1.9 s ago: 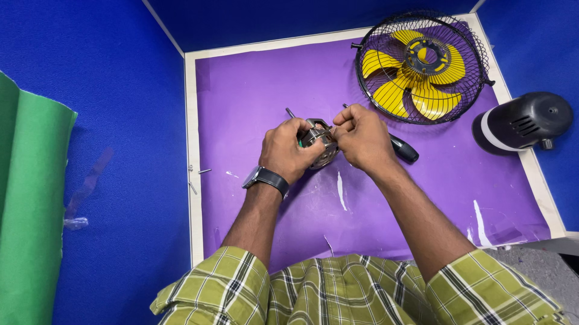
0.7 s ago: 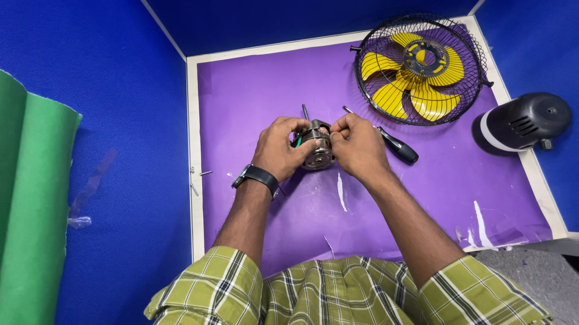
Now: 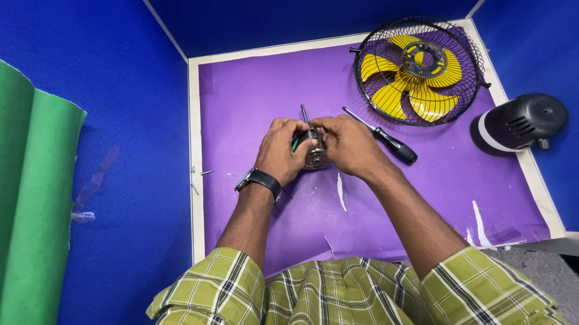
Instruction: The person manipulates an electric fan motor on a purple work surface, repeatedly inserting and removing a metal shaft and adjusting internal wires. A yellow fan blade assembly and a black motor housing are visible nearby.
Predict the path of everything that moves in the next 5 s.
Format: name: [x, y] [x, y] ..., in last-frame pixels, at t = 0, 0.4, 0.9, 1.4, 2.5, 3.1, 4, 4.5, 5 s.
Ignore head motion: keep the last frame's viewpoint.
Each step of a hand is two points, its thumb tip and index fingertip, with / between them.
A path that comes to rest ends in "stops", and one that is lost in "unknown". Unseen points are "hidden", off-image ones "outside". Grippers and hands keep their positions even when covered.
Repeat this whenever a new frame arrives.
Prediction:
metal fan motor with wires: [313, 147] [313, 148] [315, 148] [313, 147] [308, 150] [309, 147] [293, 148] [297, 148] [300, 145]
long silver bolt: hidden hidden hidden hidden hidden [308, 143] [298, 142] [293, 141] [294, 137]
left hand: [312, 142]/[304, 130] [311, 142]/[311, 127] [311, 144]/[306, 132] [312, 140]/[313, 125] [301, 140]/[300, 138] [306, 147]/[301, 148] [287, 149]/[281, 153] [287, 141]/[284, 136] [291, 135]/[284, 138]
right hand: [327, 135]/[311, 124] [331, 139]/[317, 126] [331, 139]/[316, 124] [329, 138]/[315, 123] [325, 142]/[314, 124] [321, 141]/[303, 121] [302, 151]/[293, 127] [307, 153]/[303, 124] [312, 148]/[308, 123]

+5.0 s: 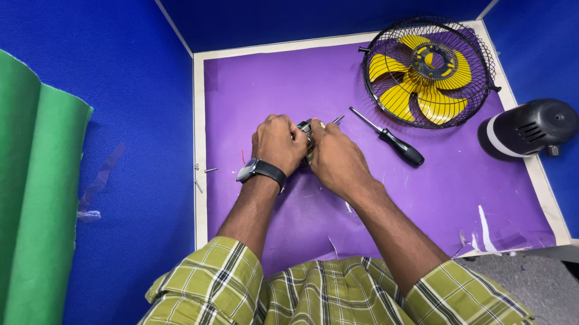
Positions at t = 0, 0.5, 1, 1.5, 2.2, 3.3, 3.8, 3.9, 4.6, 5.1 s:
long silver bolt: [302, 133] [304, 129] [304, 125] [307, 127] [222, 163] [206, 190] [205, 192] [205, 193] [208, 192] hidden
left hand: [298, 130]/[291, 134] [303, 146]/[307, 135] [292, 130]/[292, 129] [305, 135]/[289, 143] [226, 168]/[230, 171] [219, 187]/[206, 188] [212, 190]/[206, 192] [211, 189]/[210, 192] [213, 189]/[212, 194] [214, 184]/[217, 193]

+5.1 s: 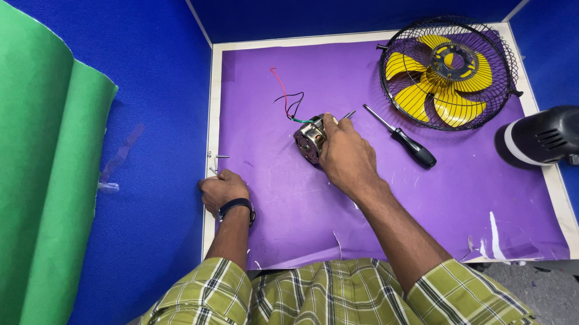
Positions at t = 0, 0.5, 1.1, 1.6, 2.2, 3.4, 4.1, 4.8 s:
long silver bolt: [214, 172] [214, 172] [214, 172] [213, 161] [243, 145] [304, 122] [309, 125] hidden
left hand: [223, 174]/[226, 183] [225, 172]/[209, 177] [225, 175]/[216, 180] [218, 167]/[215, 175] [240, 157]/[238, 158] [295, 126]/[294, 125] [304, 131]/[300, 133] [307, 122]/[304, 124]

